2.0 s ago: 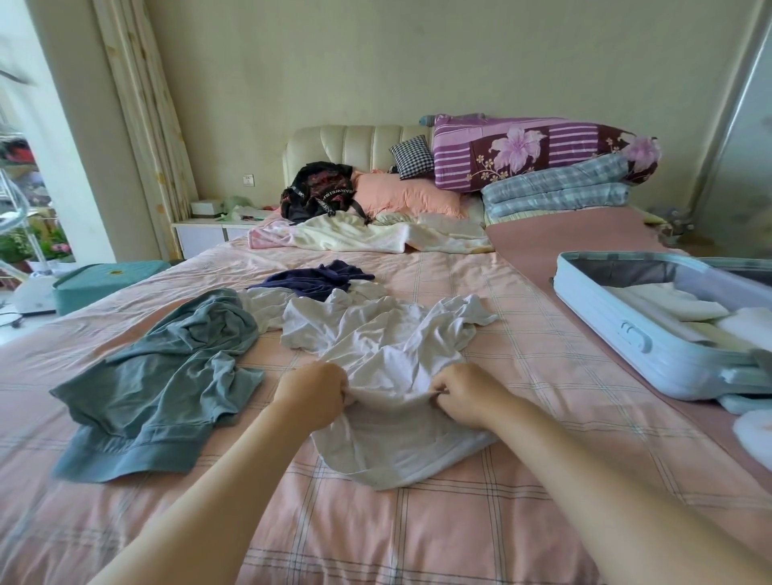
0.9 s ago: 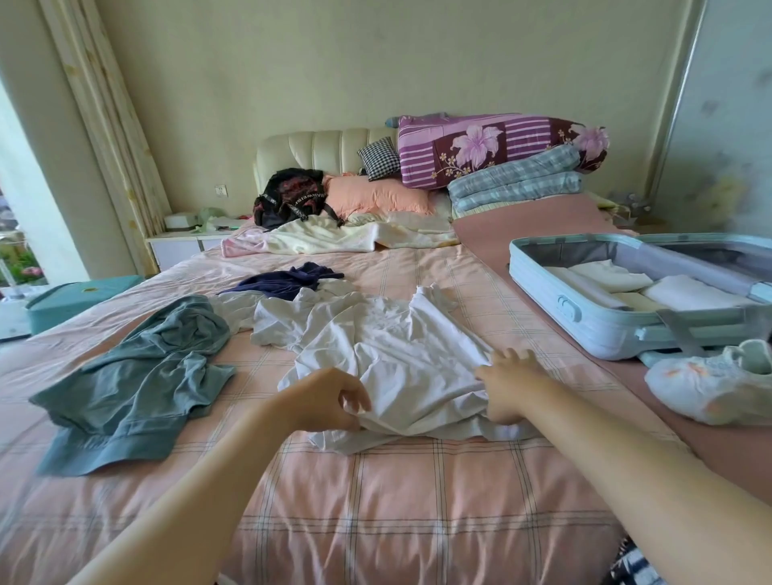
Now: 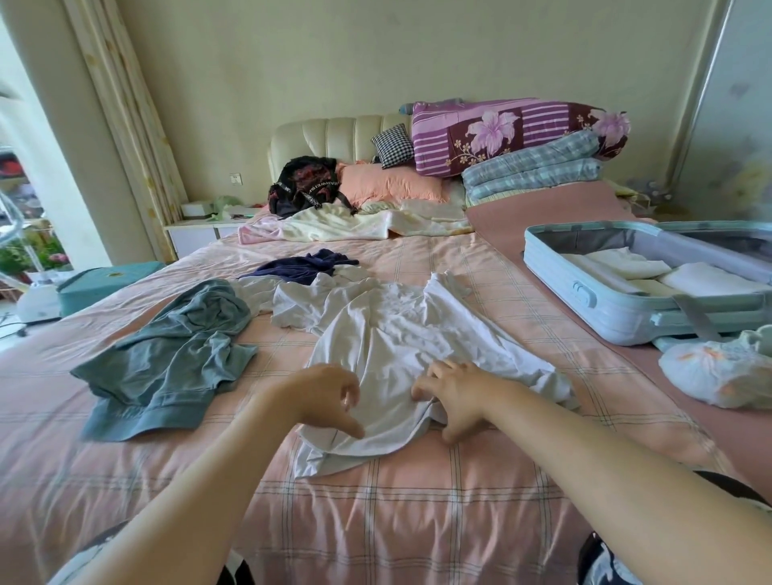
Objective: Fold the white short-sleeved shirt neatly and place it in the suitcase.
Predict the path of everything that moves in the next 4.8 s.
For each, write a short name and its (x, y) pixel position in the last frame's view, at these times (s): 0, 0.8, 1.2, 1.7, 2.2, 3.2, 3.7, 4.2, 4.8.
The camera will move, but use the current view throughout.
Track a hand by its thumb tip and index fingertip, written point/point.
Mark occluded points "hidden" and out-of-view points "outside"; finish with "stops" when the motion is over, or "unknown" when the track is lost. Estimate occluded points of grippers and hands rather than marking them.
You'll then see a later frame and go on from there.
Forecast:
white short-sleeved shirt: (396, 359) (421, 410) (429, 381) (414, 365) (410, 356) (406, 353) (408, 355) (405, 364) (428, 377)
left hand: (366, 435)/(356, 407) (433, 367)/(442, 370) (447, 291)/(456, 296) (445, 298)/(450, 299) (474, 289)/(483, 278) (518, 326)/(502, 308) (527, 319)/(521, 302) (470, 318)/(477, 310) (419, 290)/(428, 292)
right hand: (445, 432)/(416, 396) (470, 354)/(458, 361) (490, 310)/(481, 307) (472, 306)/(457, 296) (530, 290)/(529, 290) (547, 319)/(542, 307) (573, 310)/(562, 307) (521, 320)/(515, 315) (445, 298)/(445, 303)

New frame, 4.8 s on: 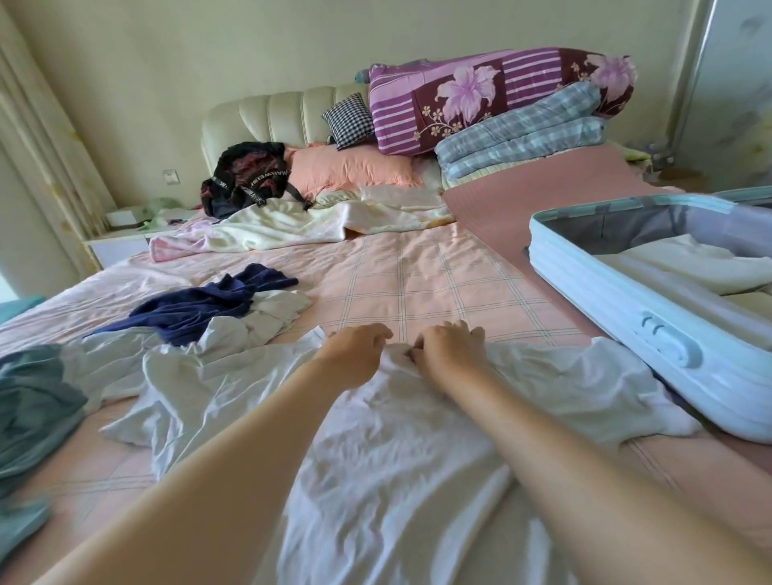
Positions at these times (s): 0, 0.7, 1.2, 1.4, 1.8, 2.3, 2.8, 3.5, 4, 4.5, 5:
white short-sleeved shirt: (398, 495) (406, 483) (406, 482) (405, 483) (407, 490) (385, 482) (352, 497) (344, 497) (340, 508) (355, 489) (348, 486)
left hand: (374, 337)/(390, 336) (399, 307)/(403, 311) (421, 328)/(423, 328) (394, 312)/(397, 308) (375, 314)/(383, 315) (313, 305)/(310, 313) (251, 357)/(283, 329) (116, 395)/(125, 400) (51, 404)/(46, 396) (129, 390)/(145, 378) (213, 386)/(227, 368)
right hand: (418, 345)/(420, 350) (426, 334)/(432, 342) (434, 330)/(440, 340) (440, 337)/(439, 337) (486, 327)/(476, 325) (445, 321)/(441, 323) (368, 367)/(369, 350) (192, 420)/(200, 383) (167, 439)/(173, 406) (272, 347)/(263, 340) (255, 366)/(267, 357)

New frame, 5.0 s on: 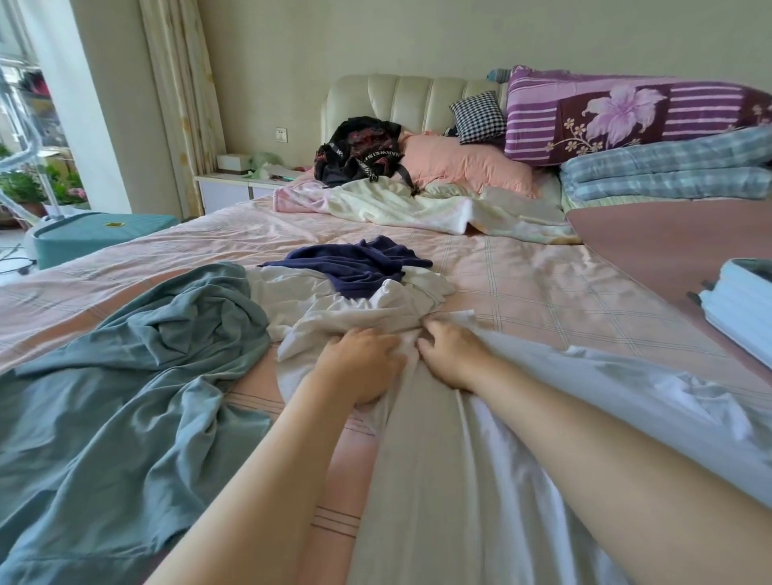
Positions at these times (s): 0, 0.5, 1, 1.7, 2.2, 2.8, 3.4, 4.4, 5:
white short-sleeved shirt: (519, 489) (566, 557) outside outside outside (561, 532) (571, 544) (529, 500) (541, 509)
left hand: (397, 348)/(401, 333) (523, 418)/(513, 384) outside/(625, 513) outside outside outside (609, 380)/(564, 369) (519, 367)/(518, 381) (515, 338)/(504, 338)
right hand: (420, 339)/(421, 332) (561, 433)/(548, 392) outside unknown

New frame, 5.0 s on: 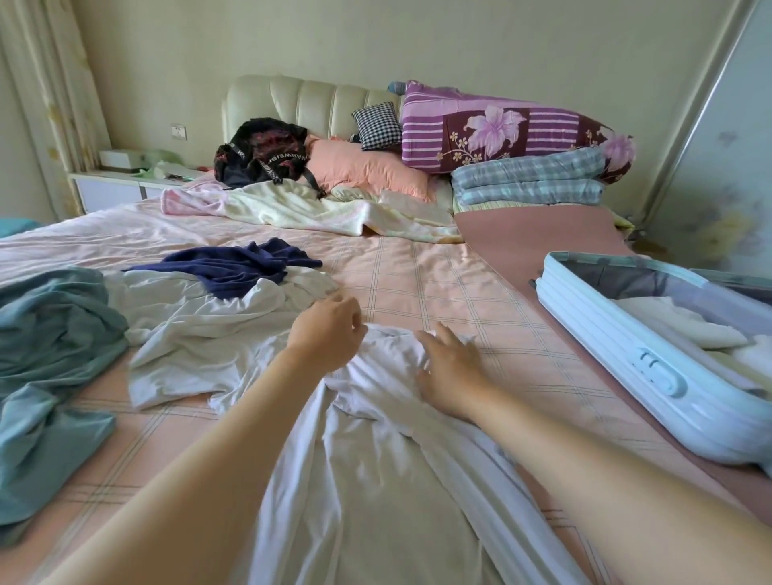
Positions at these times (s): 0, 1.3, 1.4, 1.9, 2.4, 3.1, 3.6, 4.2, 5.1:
white short-sleeved shirt: (386, 464) (369, 443) (368, 446) (371, 430) (373, 387) (365, 386) (390, 419) (411, 490) (386, 575)
left hand: (365, 324)/(356, 324) (350, 327)/(357, 330) (330, 321)/(340, 310) (313, 299)/(311, 296) (346, 283)/(343, 267) (320, 337)/(352, 325) (401, 408)/(452, 398) (519, 563)/(546, 501) outside
right hand: (420, 366)/(416, 333) (452, 341)/(452, 329) (454, 337)/(464, 334) (452, 307)/(455, 312) (404, 307)/(422, 283) (397, 353)/(397, 325) (452, 424)/(446, 430) (517, 529)/(547, 556) outside

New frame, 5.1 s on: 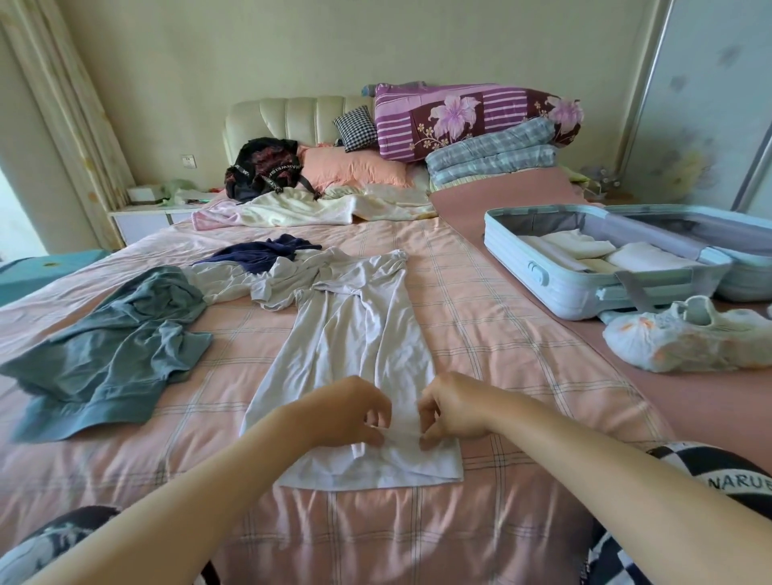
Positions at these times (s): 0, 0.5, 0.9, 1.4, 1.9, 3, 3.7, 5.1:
white short-sleeved shirt: (352, 352) (353, 356) (360, 353) (345, 350) (335, 359) (370, 352) (367, 344) (377, 324)
left hand: (383, 441)/(385, 428) (370, 339)/(371, 349) (363, 338)/(360, 322) (338, 458)/(332, 419) (270, 464)/(285, 481) (381, 409)/(387, 419) (312, 318)/(324, 312) (345, 286)/(352, 288)
right hand: (421, 448)/(427, 434) (410, 364)/(403, 362) (392, 359)/(401, 329) (345, 403)/(347, 393) (354, 455)/(357, 449) (387, 369)/(403, 374) (352, 346)/(346, 338) (377, 277)/(383, 256)

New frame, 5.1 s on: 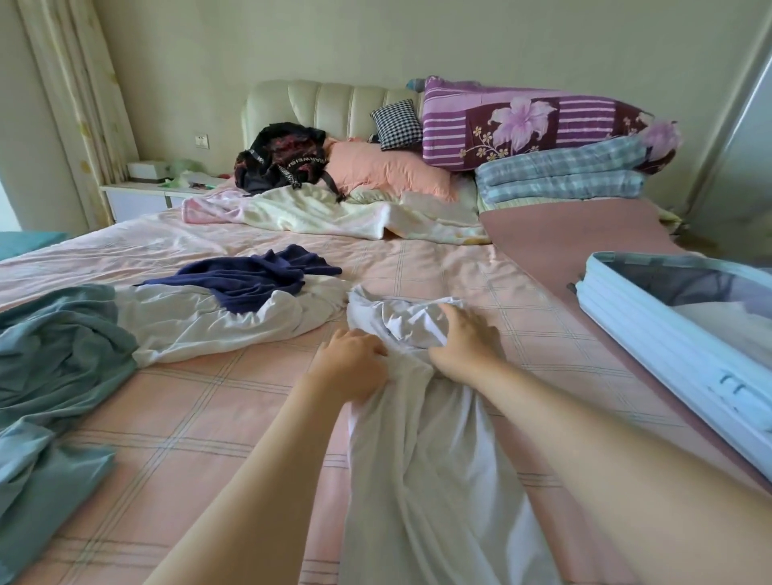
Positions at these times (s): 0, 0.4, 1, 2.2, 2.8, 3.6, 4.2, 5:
white short-sleeved shirt: (422, 428) (418, 412) (418, 413) (447, 563) outside outside (439, 521) (457, 533)
left hand: (377, 358)/(386, 357) (398, 342)/(389, 316) (380, 337)/(359, 307) outside/(406, 532) outside outside (365, 462)/(361, 429) outside
right hand: (430, 347)/(440, 309) (453, 295)/(456, 303) (429, 340)/(428, 320) (474, 543)/(515, 574) outside outside (500, 475)/(484, 442) (551, 557)/(572, 565)

